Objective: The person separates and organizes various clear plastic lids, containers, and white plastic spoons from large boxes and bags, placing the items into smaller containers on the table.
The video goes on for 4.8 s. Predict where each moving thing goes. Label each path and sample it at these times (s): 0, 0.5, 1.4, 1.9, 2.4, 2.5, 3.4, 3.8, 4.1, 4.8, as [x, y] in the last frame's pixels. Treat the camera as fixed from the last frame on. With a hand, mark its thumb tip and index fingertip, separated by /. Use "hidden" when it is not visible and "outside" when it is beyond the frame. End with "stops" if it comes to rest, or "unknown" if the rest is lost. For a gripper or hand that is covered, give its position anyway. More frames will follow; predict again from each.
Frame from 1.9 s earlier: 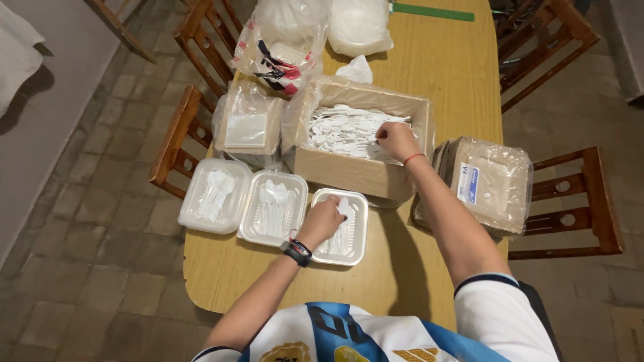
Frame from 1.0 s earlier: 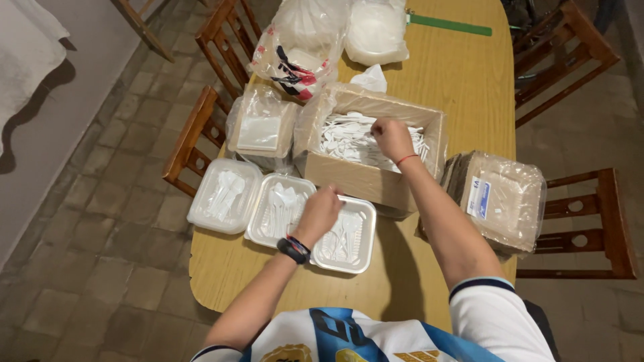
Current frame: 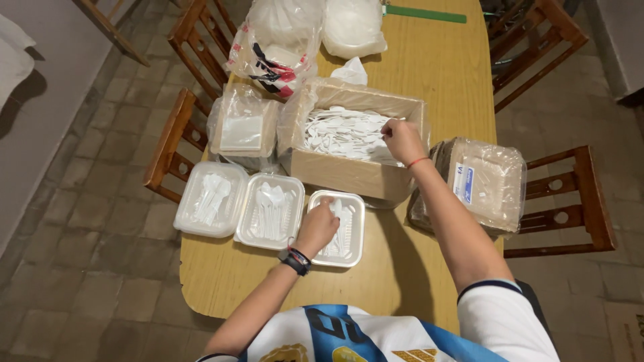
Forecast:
white plastic spoon: hidden hidden [351, 175] [338, 214] hidden hidden hidden hidden hidden hidden
white plastic spoon: hidden hidden hidden hidden hidden hidden [369, 159] [353, 177] [344, 218] hidden
left hand: [335, 219]/[332, 200] [338, 225]/[344, 212] [347, 178]/[344, 178] [337, 218]/[332, 222] [340, 226]/[331, 211] [341, 225]/[330, 209] [355, 190]/[358, 180] [351, 194]/[358, 196] [340, 230]/[332, 226] [347, 220]/[332, 210]
right hand: [384, 134]/[384, 130] [351, 148]/[358, 144] [362, 168]/[362, 164] [389, 132]/[389, 127] [377, 140]/[372, 137] [378, 137]/[372, 136] [385, 141]/[384, 141] [368, 159]/[364, 158] [383, 131]/[383, 126] [372, 144]/[370, 143]

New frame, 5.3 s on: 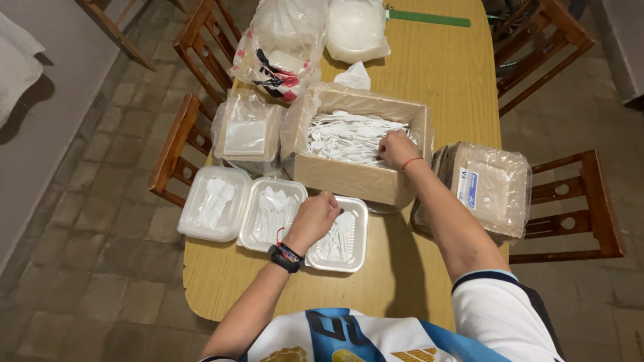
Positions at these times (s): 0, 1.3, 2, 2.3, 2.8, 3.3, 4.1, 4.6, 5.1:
white plastic spoon: hidden [334, 181] [329, 188] [340, 222] hidden hidden hidden hidden hidden
white plastic spoon: hidden hidden hidden hidden hidden [352, 194] [341, 219] hidden hidden
left hand: [339, 209]/[332, 206] [326, 175]/[331, 174] [331, 188]/[330, 194] [339, 226]/[333, 226] [344, 228]/[335, 215] [353, 200]/[348, 182] [339, 229]/[334, 210] [345, 225]/[333, 206] [356, 193]/[353, 185]
right hand: [381, 154]/[380, 151] [367, 202]/[344, 210] [384, 221]/[382, 222] [402, 181]/[410, 183] [377, 149]/[377, 146] [375, 185]/[371, 179] [398, 143]/[396, 143] [394, 141]/[394, 139] [367, 179]/[367, 179]

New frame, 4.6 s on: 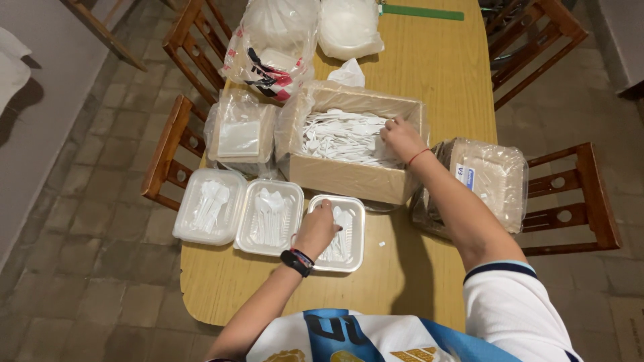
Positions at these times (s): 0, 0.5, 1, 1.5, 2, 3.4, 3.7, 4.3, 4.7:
white plastic spoon: hidden [359, 177] [337, 218] hidden hidden hidden hidden hidden hidden
white plastic spoon: hidden hidden hidden hidden hidden [366, 142] [334, 173] [329, 219] hidden
left hand: [339, 228]/[328, 208] [349, 197]/[346, 188] [337, 233]/[330, 218] [340, 244]/[328, 224] [331, 198]/[332, 186] [335, 207]/[333, 203] [335, 182]/[338, 179] [332, 236]/[329, 238] [341, 238]/[333, 236]
right hand: [387, 141]/[387, 138] [360, 182]/[360, 182] [382, 133]/[385, 132] [347, 132]/[347, 126] [361, 162]/[359, 163] [363, 139]/[365, 140] [355, 190]/[354, 193] [374, 122]/[373, 115] [371, 124]/[370, 120]

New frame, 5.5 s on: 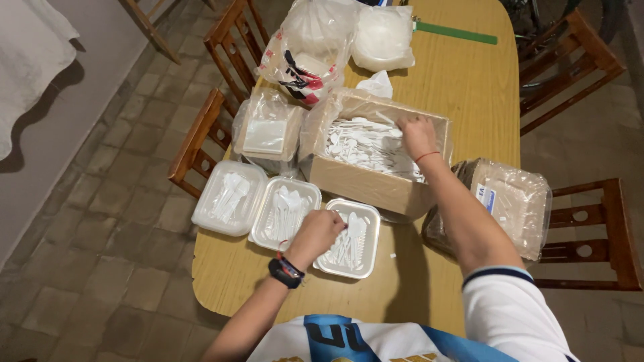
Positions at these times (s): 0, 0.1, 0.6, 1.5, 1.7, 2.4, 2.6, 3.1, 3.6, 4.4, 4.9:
white plastic spoon: hidden [396, 127] [366, 217] hidden hidden hidden hidden hidden hidden hidden hidden
white plastic spoon: hidden hidden hidden [393, 174] [357, 197] [352, 224] hidden hidden hidden hidden hidden
white plastic spoon: hidden hidden hidden hidden hidden hidden hidden hidden [408, 136] [331, 190] [338, 204]
left hand: [344, 223]/[341, 226] [334, 212]/[332, 210] [358, 232]/[356, 228] [359, 222]/[357, 215] [362, 204]/[368, 201] [353, 241]/[342, 228] [350, 238]/[342, 226] [355, 241]/[349, 227] [345, 201]/[342, 199] [327, 190]/[339, 192] [336, 209]/[344, 205]
right hand: [405, 128]/[399, 126] [404, 132]/[392, 125] [376, 209]/[382, 202] [395, 174]/[393, 171] [374, 217]/[370, 212] [385, 136]/[386, 134] [377, 139]/[379, 136] [371, 142]/[370, 138] [408, 138]/[406, 130] [366, 215]/[366, 211] [364, 218]/[363, 216]

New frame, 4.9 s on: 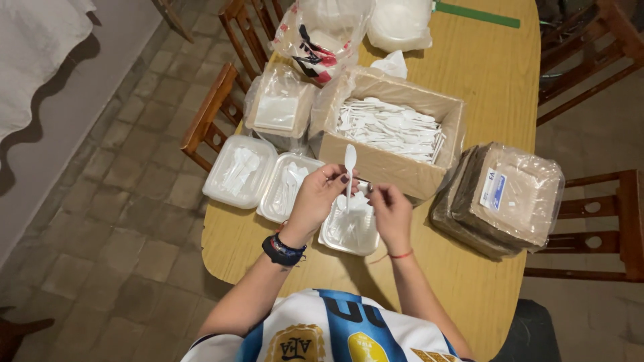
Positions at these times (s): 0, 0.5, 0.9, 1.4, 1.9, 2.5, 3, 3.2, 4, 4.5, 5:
stack of clear plastic bags: [277, 109] [277, 109] [277, 109] [277, 109] [277, 109] [283, 109] [286, 108] [265, 96] [310, 202] [319, 217] [329, 222]
white plastic spoon: [349, 173] [365, 178] [345, 171] [345, 178] [337, 198] hidden hidden hidden hidden hidden hidden
white plastic spoon: [369, 191] [368, 184] [374, 191] [358, 211] hidden hidden hidden hidden hidden hidden hidden
left hand: [347, 177]/[355, 174] [360, 184]/[365, 182] [343, 175]/[350, 176] [344, 183]/[350, 184] [345, 201]/[349, 187] [281, 119]/[262, 109] [289, 122]/[271, 117] [283, 105]/[270, 99] [285, 209]/[278, 204] [299, 222]/[301, 214] [309, 226]/[314, 213]
right hand: [373, 191]/[372, 190] [363, 204]/[361, 201] [367, 211]/[371, 217] [353, 217]/[358, 212] [360, 224]/[360, 230] [361, 235]/[363, 230] [367, 239]/[370, 237] [366, 237]/[368, 233] [390, 190]/[377, 180] [359, 223]/[355, 211] [356, 225]/[350, 209]

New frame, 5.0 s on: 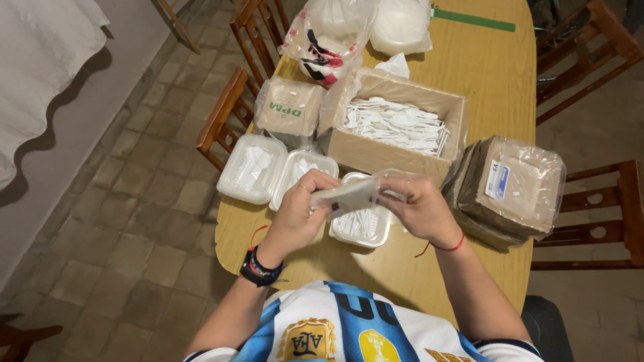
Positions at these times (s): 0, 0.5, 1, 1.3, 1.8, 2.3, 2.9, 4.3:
stack of clear plastic bags: [349, 196] [357, 200] [355, 201] [358, 202] [358, 207] [359, 206] [355, 217] [294, 94]
single clear plastic bag: hidden hidden hidden hidden hidden [400, 189] [403, 161] [398, 224]
left hand: [328, 204]/[333, 190] [338, 212]/[344, 191] [336, 208]/[344, 191] [339, 213]/[346, 191] [344, 216]/[349, 199] [343, 215]/[346, 202] [348, 218]/[355, 199] [404, 232]/[412, 206]
right hand: [374, 201]/[367, 187] [383, 195]/[378, 182] [380, 201]/[372, 185] [379, 200]/[374, 184] [384, 193]/[379, 190] [417, 169]/[411, 164] [438, 101]/[426, 101] [415, 220]/[410, 211]

